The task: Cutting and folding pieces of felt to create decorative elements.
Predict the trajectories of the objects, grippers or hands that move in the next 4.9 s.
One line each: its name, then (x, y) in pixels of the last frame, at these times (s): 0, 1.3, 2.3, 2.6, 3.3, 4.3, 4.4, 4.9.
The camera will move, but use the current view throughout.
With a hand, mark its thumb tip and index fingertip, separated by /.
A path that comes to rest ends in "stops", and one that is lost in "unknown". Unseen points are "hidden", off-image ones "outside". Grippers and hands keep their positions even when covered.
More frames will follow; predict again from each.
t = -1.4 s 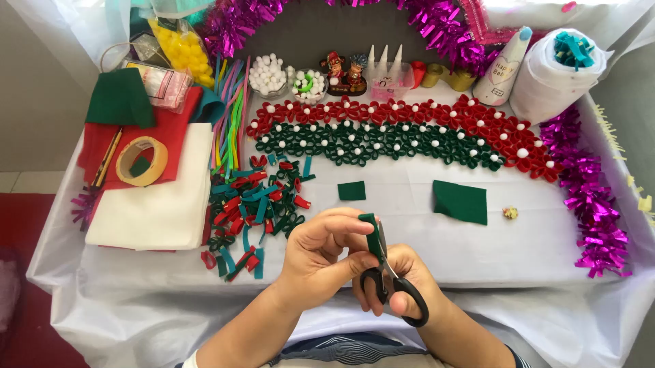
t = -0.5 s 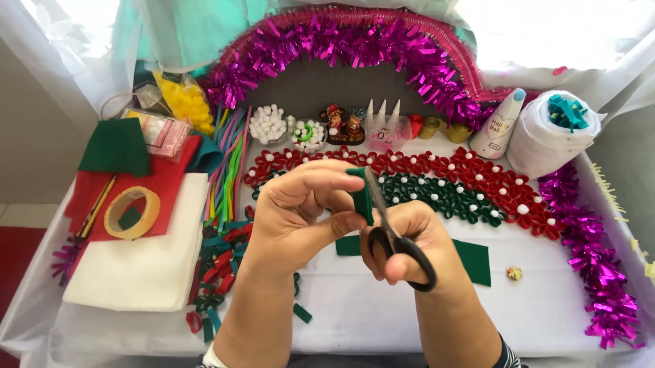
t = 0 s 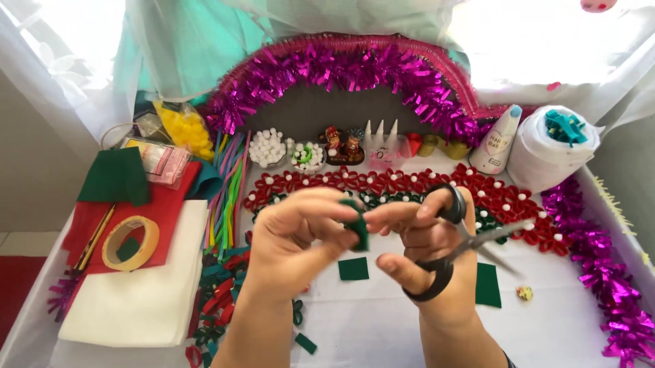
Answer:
black-handled scissors: (466, 243) (453, 274) (374, 298) (368, 297) (379, 294) (370, 288) (373, 289) (374, 298)
folded green felt piece: (355, 224) (369, 228) (327, 212) (331, 213) (339, 222) (333, 231) (338, 233) (324, 234)
left hand: (354, 237)/(352, 216) (365, 228)/(367, 212) (327, 232)/(320, 195) (333, 230)/(324, 194) (346, 243)/(331, 212) (342, 255)/(322, 215) (346, 259)/(326, 218) (334, 257)/(308, 206)
right hand: (378, 261)/(423, 220) (377, 252)/(440, 234) (385, 358)/(342, 319) (379, 352)/(339, 319) (391, 356)/(351, 321) (378, 351)/(373, 324) (384, 352)/(371, 323) (396, 358)/(376, 337)

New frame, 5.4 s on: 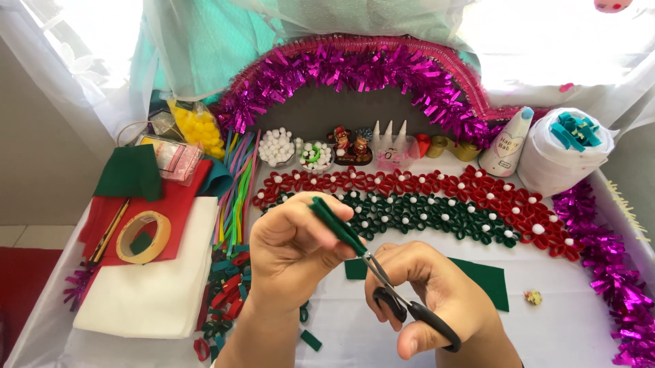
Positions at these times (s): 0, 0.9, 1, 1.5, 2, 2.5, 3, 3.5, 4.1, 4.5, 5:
black-handled scissors: (387, 286) (400, 294) (400, 294) (404, 292) (409, 290) (396, 290) (392, 290) (406, 294) (404, 288) (414, 292) (414, 286)
folded green felt piece: (337, 225) (348, 232) (349, 232) (355, 232) (360, 231) (356, 235) (357, 236) (363, 236) (377, 247) (392, 251) (391, 251)
left hand: (350, 250)/(331, 242) (356, 254)/(342, 233) (359, 254)/(344, 234) (364, 253)/(349, 234) (330, 243)/(355, 224) (352, 245)/(356, 227) (359, 253)/(355, 231) (368, 252)/(360, 234) (381, 265)/(371, 246) (393, 267)/(389, 256) (395, 270)/(389, 262)
right hand: (410, 347)/(387, 321) (431, 352)/(404, 336) (433, 351)/(405, 336) (432, 344)/(397, 336) (438, 348)/(408, 331) (409, 341)/(396, 329) (408, 349)/(390, 327) (428, 352)/(404, 333) (419, 348)/(402, 321) (424, 347)/(390, 312) (424, 343)/(407, 309)

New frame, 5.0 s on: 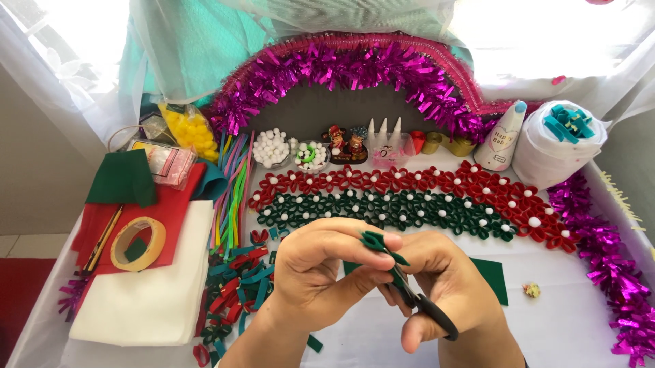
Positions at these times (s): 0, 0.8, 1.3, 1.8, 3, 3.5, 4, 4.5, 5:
black-handled scissors: (407, 287) (420, 286) (446, 275) (413, 279) (401, 272) stops
folded green felt piece: (385, 251) (397, 254) (352, 240) (321, 256) (363, 322) (346, 316) (358, 322) hidden hidden
short green felt strip: (314, 343) (314, 343) (314, 343) (314, 343) (314, 343) (314, 343) (314, 343) (314, 343) (325, 329)
left hand: (389, 271)/(383, 264) (399, 277)/(402, 274) (360, 263)/(356, 234) (325, 263)/(323, 243) (348, 317)/(343, 304) (337, 302)/(331, 295) (343, 307)/(340, 296) (307, 305)/(325, 284) (324, 335)/(323, 328)
right hand: (417, 345)/(402, 309) (432, 343)/(399, 263) (413, 317)/(470, 283) (418, 300)/(429, 298) (381, 326)/(383, 317) (352, 331)/(359, 307) (376, 304)/(377, 291) (378, 304)/(375, 298) (358, 325)/(364, 321)

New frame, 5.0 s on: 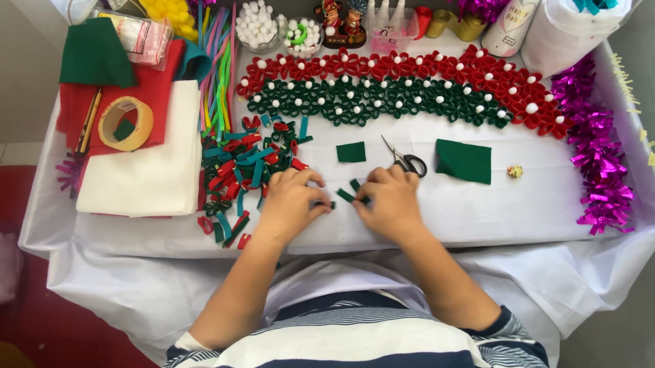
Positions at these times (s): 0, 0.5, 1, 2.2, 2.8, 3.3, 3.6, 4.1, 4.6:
short green felt strip: (326, 205) (334, 204) (323, 188) hidden hidden hidden (258, 183) (352, 171) (363, 184)
left hand: (325, 211)/(324, 206) (325, 210)/(331, 197) (315, 198)/(319, 198) (225, 185)/(227, 169) (243, 210)/(247, 199) (252, 191)/(250, 184) (246, 187)/(246, 180) (280, 199)/(286, 186) (288, 198)/(293, 188)
right hand: (356, 203)/(361, 199) (381, 198)/(370, 186) (370, 203)/(360, 203) (308, 158)/(310, 154) (261, 209)/(258, 199) (251, 201)/(257, 178) (262, 182)/(264, 174) (352, 180)/(348, 156) (371, 189)/(364, 168)

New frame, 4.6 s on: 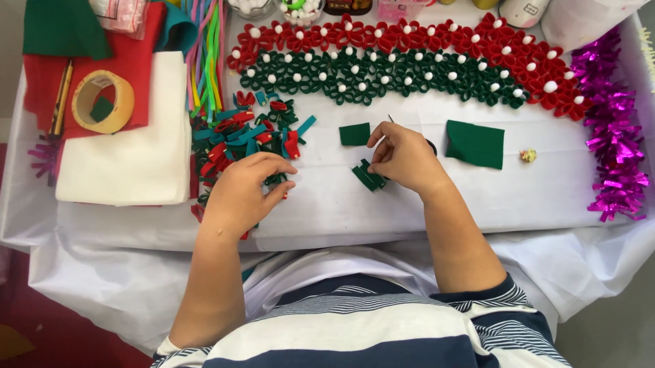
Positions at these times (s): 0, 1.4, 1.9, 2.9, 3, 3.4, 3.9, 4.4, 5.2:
thin green felt strip: hidden (380, 162) (360, 180) (409, 152) (407, 151) (403, 153) (396, 160) (382, 157) (381, 165)
left hand: (288, 185)/(293, 173) (335, 195)/(329, 181) (338, 200)/(333, 200) (123, 136)/(120, 167) (94, 143)/(106, 142) (67, 224)/(74, 215) (82, 204)/(44, 206) (243, 150)/(230, 137) (355, 195)/(364, 175)
right hand: (375, 173)/(369, 150) (361, 172)/(388, 150) (339, 186)/(370, 168) (389, 162)/(409, 149) (387, 161)/(407, 148) (383, 162)/(403, 149) (384, 172)/(398, 151) (382, 175)/(381, 161) (384, 177)/(387, 162)

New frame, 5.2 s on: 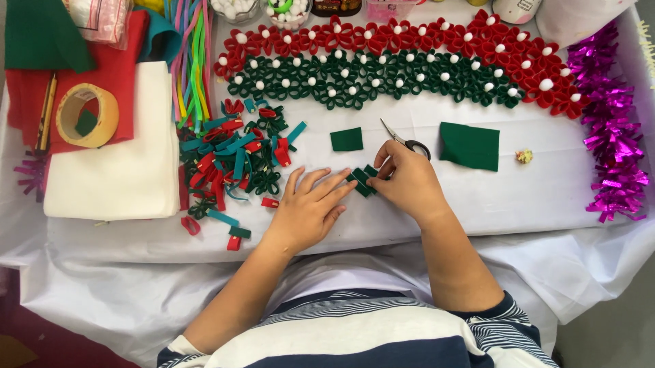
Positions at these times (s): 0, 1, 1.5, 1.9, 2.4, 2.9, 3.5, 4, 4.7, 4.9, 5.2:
black-handled scissors: (399, 141) (399, 141) (399, 141) (399, 141) (408, 146) (455, 57) (484, 26) (494, 30) (500, 30) (505, 44) (490, 92)
small green felt rectangle: (346, 139) (346, 139) (346, 139) (346, 139) (342, 144) (330, 39) (363, 23) (363, 33) (368, 60) stops
left hand: (346, 204)/(354, 183) (359, 226)/(366, 191) (363, 215)/(367, 185) (342, 150)/(342, 133) (341, 153)/(336, 144) (322, 50)/(315, 45) (353, 39)/outside (324, 17)/outside (382, 78)/outside (380, 79)/outside (362, 49)/(366, 30)
right hand: (375, 184)/(377, 168) (373, 182)/(367, 172) (385, 183)/(375, 177) (387, 162)/(389, 151) (408, 169)/(429, 167) (402, 73)/(425, 61) (394, 36)/outside (397, 32)/outside (402, 46)/outside (402, 47)/outside (398, 62)/(473, 10)

